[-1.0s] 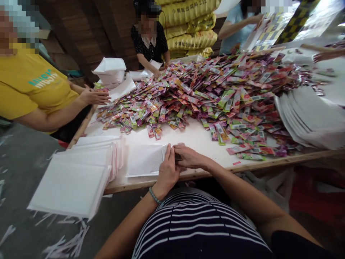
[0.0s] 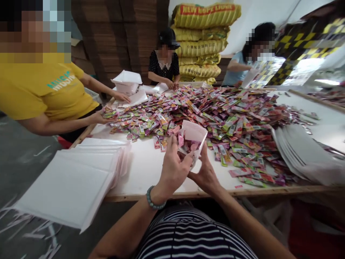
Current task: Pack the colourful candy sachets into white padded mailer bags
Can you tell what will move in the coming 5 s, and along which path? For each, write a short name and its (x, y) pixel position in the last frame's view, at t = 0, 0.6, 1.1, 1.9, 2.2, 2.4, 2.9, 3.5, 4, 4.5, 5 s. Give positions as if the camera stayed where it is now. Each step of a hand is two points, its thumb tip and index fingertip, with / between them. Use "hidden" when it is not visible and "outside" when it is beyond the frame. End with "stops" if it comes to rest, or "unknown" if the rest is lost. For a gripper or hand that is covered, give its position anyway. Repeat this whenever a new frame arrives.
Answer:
white padded mailer bag: (191, 144) (182, 151) (191, 150) (201, 149) (205, 153) (203, 150) (197, 193) (196, 190) (200, 186) (201, 188) (197, 193)
left hand: (194, 152)/(180, 130) (180, 170)/(178, 149) (191, 168)/(187, 150) (201, 170)/(194, 147) (197, 179)/(197, 148) (198, 173)/(198, 158) (197, 184)/(195, 177) (189, 159)/(191, 163) (189, 154)/(190, 151) (197, 162)/(191, 153) (184, 164)/(183, 162)
right hand: (185, 167)/(199, 141) (191, 168)/(184, 150) (195, 159)/(193, 154) (202, 175)/(196, 150) unknown

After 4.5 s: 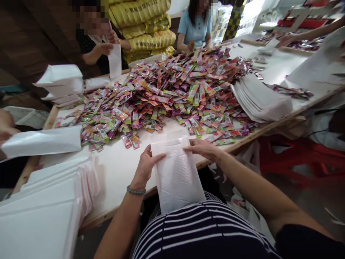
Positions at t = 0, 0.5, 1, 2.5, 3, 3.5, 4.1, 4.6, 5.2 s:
white padded mailer bag: (178, 176) (179, 180) (179, 178) (175, 180) (184, 155) hidden hidden hidden hidden
bunch of colourful candy sachets: hidden hidden hidden hidden hidden hidden (130, 139) (152, 160) (155, 158)
left hand: (166, 154)/(161, 144) (160, 157)/(159, 155) (152, 169)/(159, 160) (158, 166)/(151, 160) unknown
right hand: (183, 150)/(181, 148) (183, 152)/(180, 152) (191, 155)/(184, 155) (167, 161)/(163, 152) (185, 141)/(189, 139) (237, 72)/(226, 82) (133, 139)/(131, 137) (164, 154)/(160, 156) (160, 145)/(158, 144)

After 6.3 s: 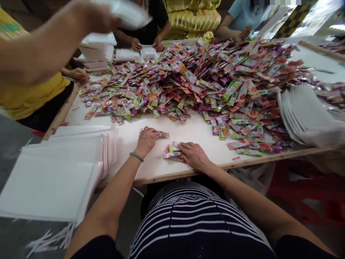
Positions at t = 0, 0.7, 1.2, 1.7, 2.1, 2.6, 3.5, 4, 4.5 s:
bunch of colourful candy sachets: (174, 153) (172, 162) (172, 162) (172, 162) (172, 162) (171, 162) (172, 162) (183, 145) (184, 145)
white padded mailer bag: (49, 191) (49, 191) (49, 191) (49, 191) (49, 191) (49, 191) (58, 182) (139, 150) (150, 144)
left hand: (159, 136)/(161, 135) (161, 137)/(164, 133) (167, 144)/(168, 135) (166, 144)/(164, 126) (171, 166)/(171, 154) (168, 164)/(168, 156) (90, 175)/(94, 166) (164, 146)/(166, 139) (183, 147)/(185, 139)
right hand: (179, 156)/(176, 147) (178, 118)/(177, 114) (185, 124)/(186, 120) (175, 135)/(168, 131) (175, 167)/(168, 151) (177, 166)/(168, 154) (180, 165)/(168, 154) (187, 153)/(182, 140) (186, 155)/(178, 150)

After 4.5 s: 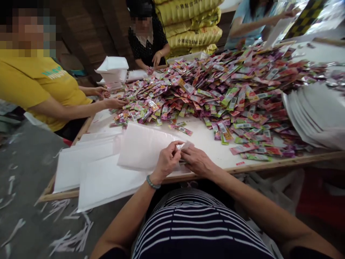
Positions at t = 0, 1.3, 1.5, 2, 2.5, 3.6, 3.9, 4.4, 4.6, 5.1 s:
bunch of colourful candy sachets: (184, 150) (153, 114) (161, 120) (178, 134) (184, 139) hidden hidden hidden hidden hidden
white padded mailer bag: (150, 148) (147, 141) (151, 140) (160, 144) (165, 147) (138, 139) (142, 136) (146, 157) stops
stack of white padded mailers: (102, 173) (102, 173) (102, 173) (104, 185) (84, 174) (90, 143) stops
left hand: (179, 151)/(182, 143) (144, 113)/(139, 109) (151, 132)/(149, 124) (129, 161)/(127, 158) (104, 147)/(103, 153) unknown
right hand: (185, 159)/(178, 154) (159, 117)/(159, 122) (167, 123)/(165, 128) (181, 139)/(177, 139) (188, 144)/(182, 144) (145, 154)/(145, 152) (157, 139)/(153, 131) (198, 111)/(194, 110) (202, 138)/(198, 141) (213, 131)/(203, 126)

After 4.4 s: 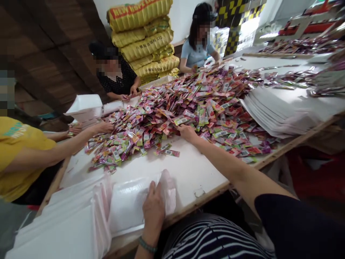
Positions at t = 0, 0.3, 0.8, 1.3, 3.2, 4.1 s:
left hand: (155, 197)/(160, 183) (158, 198)/(160, 184) (161, 200)/(161, 188) (161, 200)/(161, 188) (159, 201)/(159, 190) (158, 202)/(159, 189)
right hand: (182, 132)/(178, 132) (193, 159)/(191, 163) (201, 149)/(190, 146) (187, 151)/(188, 151) (190, 149)/(188, 150) (179, 156)/(173, 154)

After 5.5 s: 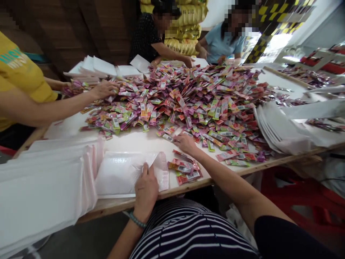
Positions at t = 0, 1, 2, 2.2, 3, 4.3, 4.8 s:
white padded mailer bag: (130, 174) (130, 173) (135, 173) (134, 173) (134, 173) (160, 159) (172, 148)
bunch of colourful candy sachets: (185, 168) (183, 165) (194, 158) (189, 165) (189, 151) (174, 153) (166, 142)
left hand: (150, 176)/(152, 165) (149, 175)/(143, 162) (156, 170)/(155, 157) (166, 160)/(167, 153) (190, 175)/(186, 167) (158, 154)/(153, 135) (159, 164)/(154, 147)
right hand: (175, 143)/(174, 143) (177, 155)/(172, 150) (200, 164)/(191, 154) (200, 169)/(185, 160) (182, 158)/(183, 149) (165, 153)/(159, 157) (161, 183)/(176, 143)

